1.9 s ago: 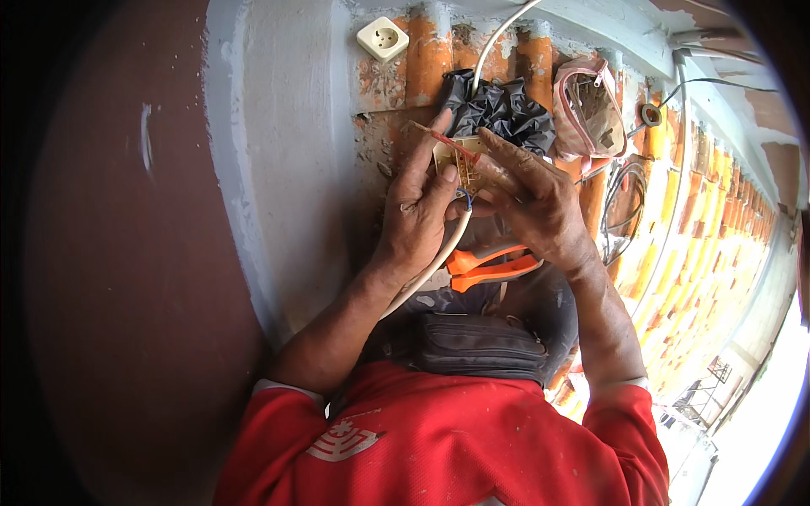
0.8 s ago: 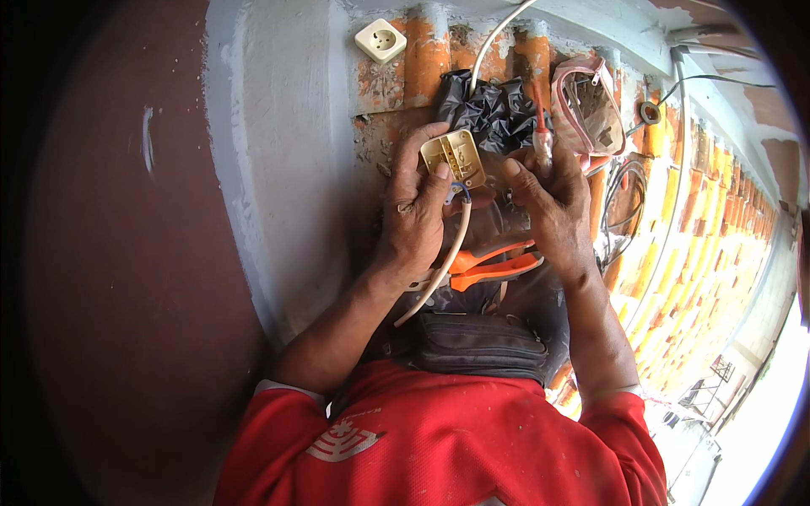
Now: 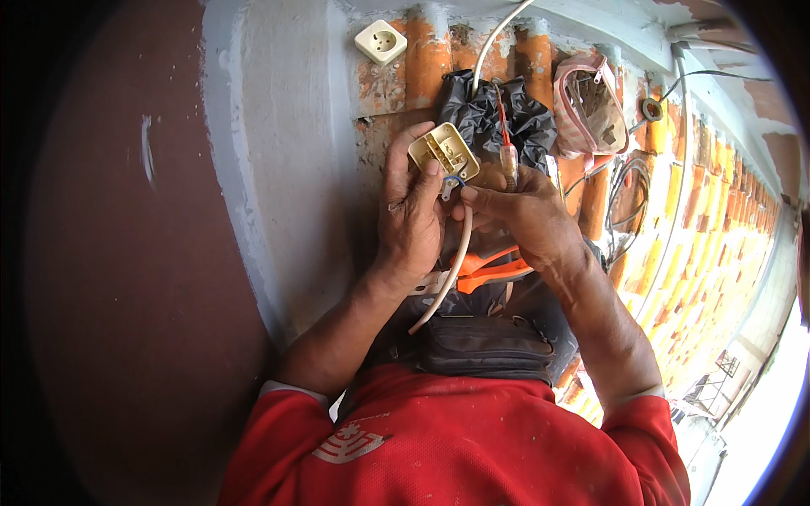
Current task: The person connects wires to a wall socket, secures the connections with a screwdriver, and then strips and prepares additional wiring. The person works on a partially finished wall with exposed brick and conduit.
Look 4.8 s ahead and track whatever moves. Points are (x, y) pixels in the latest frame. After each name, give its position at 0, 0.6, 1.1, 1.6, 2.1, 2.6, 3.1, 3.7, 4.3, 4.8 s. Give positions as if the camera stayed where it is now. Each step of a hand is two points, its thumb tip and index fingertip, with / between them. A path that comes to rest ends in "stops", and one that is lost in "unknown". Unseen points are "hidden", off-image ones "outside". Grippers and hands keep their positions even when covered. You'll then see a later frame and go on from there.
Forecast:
cream socket faceplate with brass terminals: (444, 156) (444, 157) (446, 148) (450, 157) (462, 172) (474, 187) (482, 195) (485, 194) (481, 184) (479, 170)
red tester screwdriver: (505, 139) (502, 134) (454, 150) (531, 114) (527, 108) (552, 122) (553, 133) (576, 166) (565, 135) (482, 203)
short white cable: (456, 268) (456, 268) (452, 279) (457, 277) (456, 282) (458, 281) (460, 281) (456, 286) (459, 295) (462, 292)
left hand: (430, 160)/(431, 127) (436, 160)/(432, 127) (439, 153)/(433, 123) (442, 166)/(437, 128) (456, 185)/(459, 144) (466, 202)/(473, 161) (472, 211)/(483, 172) (476, 211)/(486, 173) (476, 196)/(481, 151) (471, 189)/(469, 139)
right hand: (465, 189)/(467, 190) (459, 189)/(464, 190) (452, 195)/(484, 178) (477, 169)/(501, 163) (481, 181)/(508, 165) (491, 193)/(520, 173) (497, 204)/(520, 177) (502, 204)/(531, 192) (499, 189)/(525, 181) (483, 237)/(495, 187)

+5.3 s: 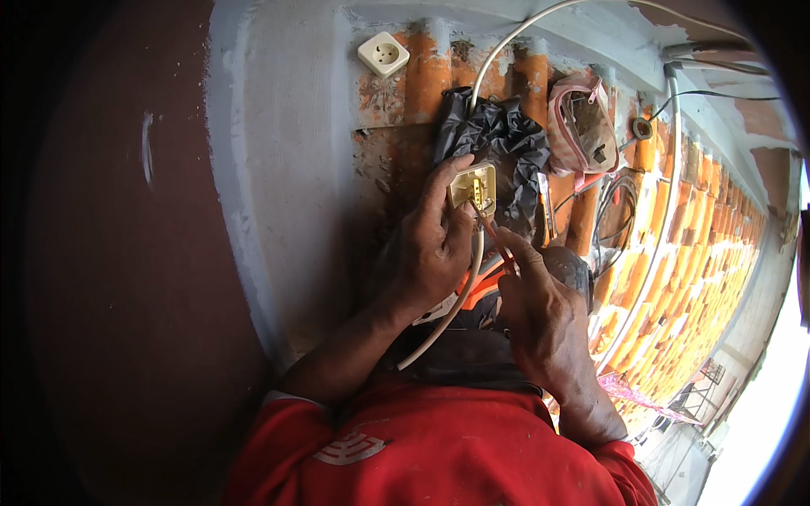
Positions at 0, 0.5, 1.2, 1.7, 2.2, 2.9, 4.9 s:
cream socket faceplate with brass terminals: (473, 188) (475, 188) (477, 191) (477, 194) (452, 177) (448, 176) (457, 174)
red tester screwdriver: (497, 243) (493, 240) (493, 228) (495, 228) (493, 202) (498, 179) (482, 176)
short white cable: (458, 305) (459, 305) (459, 307) (460, 306) (450, 297) (463, 296) (488, 299)
left hand: (467, 204)/(466, 161) (468, 206)/(475, 164) (470, 208)/(478, 168) (470, 207)/(478, 172) (443, 181)/(442, 147) (439, 180)/(436, 147) (459, 184)/(443, 150)
right hand: (512, 283)/(506, 235) (489, 277)/(489, 245) (513, 270)/(499, 239) (515, 282)/(511, 251) (470, 229)/(482, 229) (469, 217)/(491, 213) (479, 209)/(491, 213)

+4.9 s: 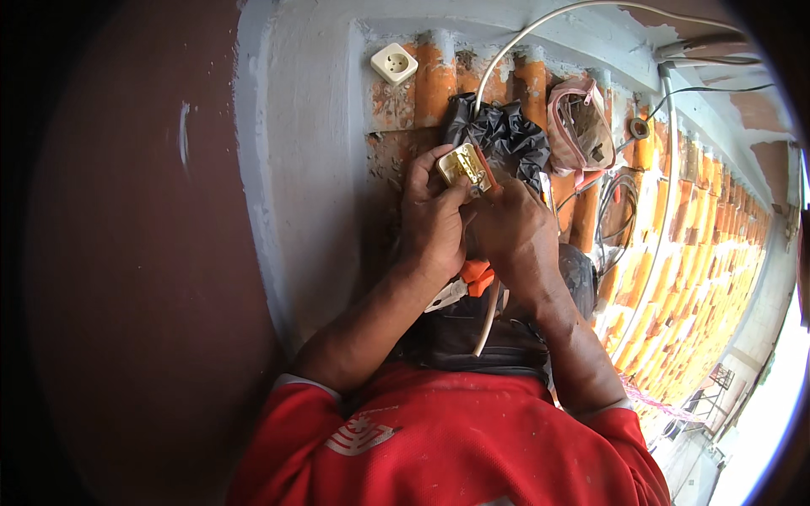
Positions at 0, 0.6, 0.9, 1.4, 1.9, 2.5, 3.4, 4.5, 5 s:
cream socket faceplate with brass terminals: (464, 170) (470, 162) (449, 159) (432, 158) (285, 108) (285, 130) (445, 157) (452, 180) (455, 186)
red tester screwdriver: (487, 171) (525, 154) (514, 172) (575, 136) (376, 147) (419, 153) (527, 177) (453, 231) (491, 186)
short white cable: (495, 286) (493, 279) (481, 272) (480, 262) (379, 227) (379, 247) (453, 278) (448, 286) (447, 289)
left hand: (466, 178)/(451, 147) (468, 175)/(455, 135) (452, 173)/(437, 136) (428, 165)/(424, 137) (270, 127)/(275, 96) (286, 141)/(283, 113) (442, 165)/(434, 127) (460, 204)/(452, 144) (461, 207)/(455, 147)
right hand: (485, 201)/(496, 205) (494, 190)/(497, 180) (535, 203)/(530, 176) (566, 182)/(561, 162) (377, 179)/(379, 177) (374, 178)/(382, 175) (488, 183)/(493, 174) (475, 226)/(475, 208) (479, 214)/(485, 199)

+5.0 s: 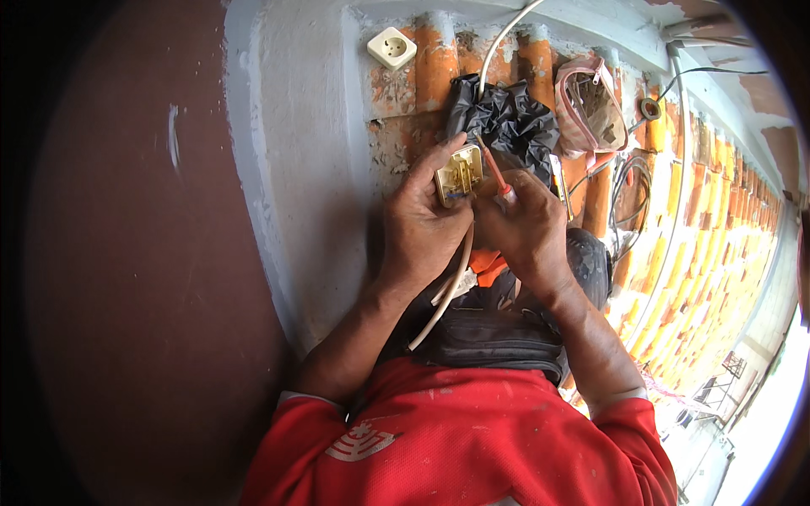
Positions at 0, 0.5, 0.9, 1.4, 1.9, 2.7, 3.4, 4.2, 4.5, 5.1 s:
red tester screwdriver: (497, 173) (513, 154) (501, 169) (501, 168) (518, 171) (515, 165) (511, 217) (512, 216) (509, 218) (506, 219)
right hand: (486, 202)/(492, 187) (484, 204)/(499, 190) (492, 200)/(494, 205) (490, 205)/(493, 205) (490, 204)/(485, 207) (509, 200)/(514, 194) (562, 253)/(545, 222) (551, 259)/(538, 223) (541, 269)/(527, 224) (525, 237)/(542, 173)

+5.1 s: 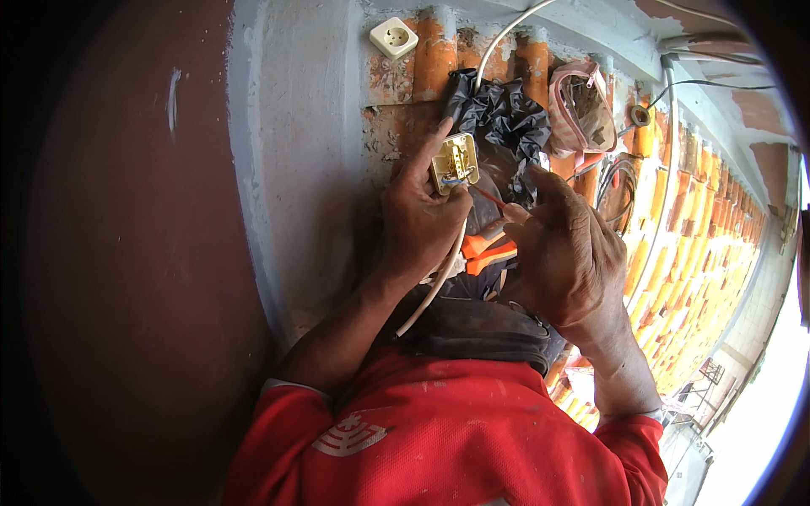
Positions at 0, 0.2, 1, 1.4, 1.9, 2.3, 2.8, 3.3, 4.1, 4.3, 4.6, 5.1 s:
left hand: (460, 189)/(450, 126) (457, 186)/(442, 124) (459, 183)/(441, 121) (461, 184)/(441, 120) (451, 186)/(440, 120) (450, 186)/(440, 120) (448, 186)/(442, 121) (445, 185)/(440, 121) (456, 195)/(461, 127) (456, 195)/(464, 129) (458, 196)/(472, 133) (455, 195)/(460, 135)
right hand: (518, 224)/(540, 161) (517, 224)/(546, 155) (518, 218)/(545, 150) (520, 213)/(552, 144) (522, 221)/(532, 186) (522, 224)/(521, 189) (509, 223)/(514, 166) (518, 217)/(538, 162) (515, 244)/(524, 231) (515, 243)/(525, 236) (518, 240)/(527, 239) (534, 236)/(538, 228)

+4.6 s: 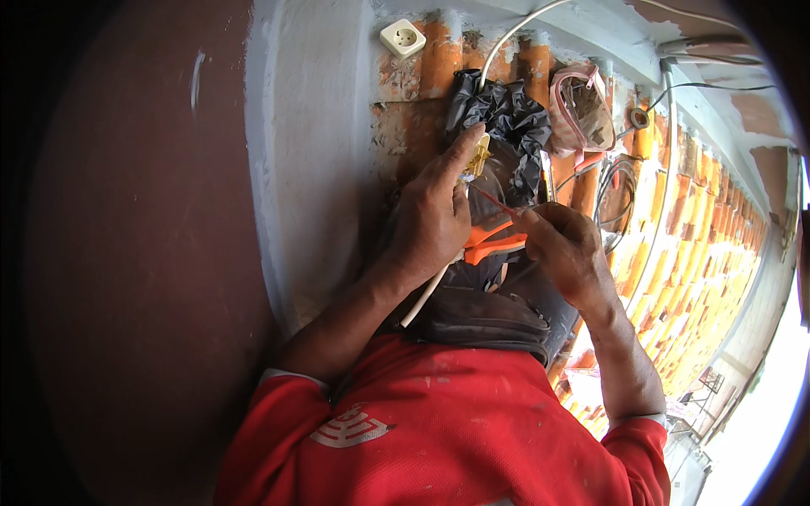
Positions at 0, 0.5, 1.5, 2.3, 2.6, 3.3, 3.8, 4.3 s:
cream socket faceplate with brass terminals: (472, 156) (465, 154) (465, 155) (465, 156) (508, 172) (551, 202) (555, 217) (547, 214)
red tester screwdriver: (504, 209) (515, 198) (509, 194) (503, 203) (551, 150) (592, 194) (605, 197) (584, 207)
short white cable: (447, 267) (449, 260) (448, 261) (448, 258) (479, 256) hidden hidden hidden
left hand: (461, 186)/(475, 125) (458, 186)/(463, 128) (454, 185)/(468, 130) (454, 183)/(464, 128) (497, 197)/(507, 134) (535, 222)/(550, 174) (539, 230)/(559, 189) (533, 227)/(548, 189)
right hand: (518, 230)/(527, 229) (534, 225)/(537, 217) (527, 213)/(536, 213) (525, 227)/(525, 217) (537, 191)/(543, 178) (561, 227)/(568, 226) (561, 233)/(574, 208) (551, 235)/(565, 222)

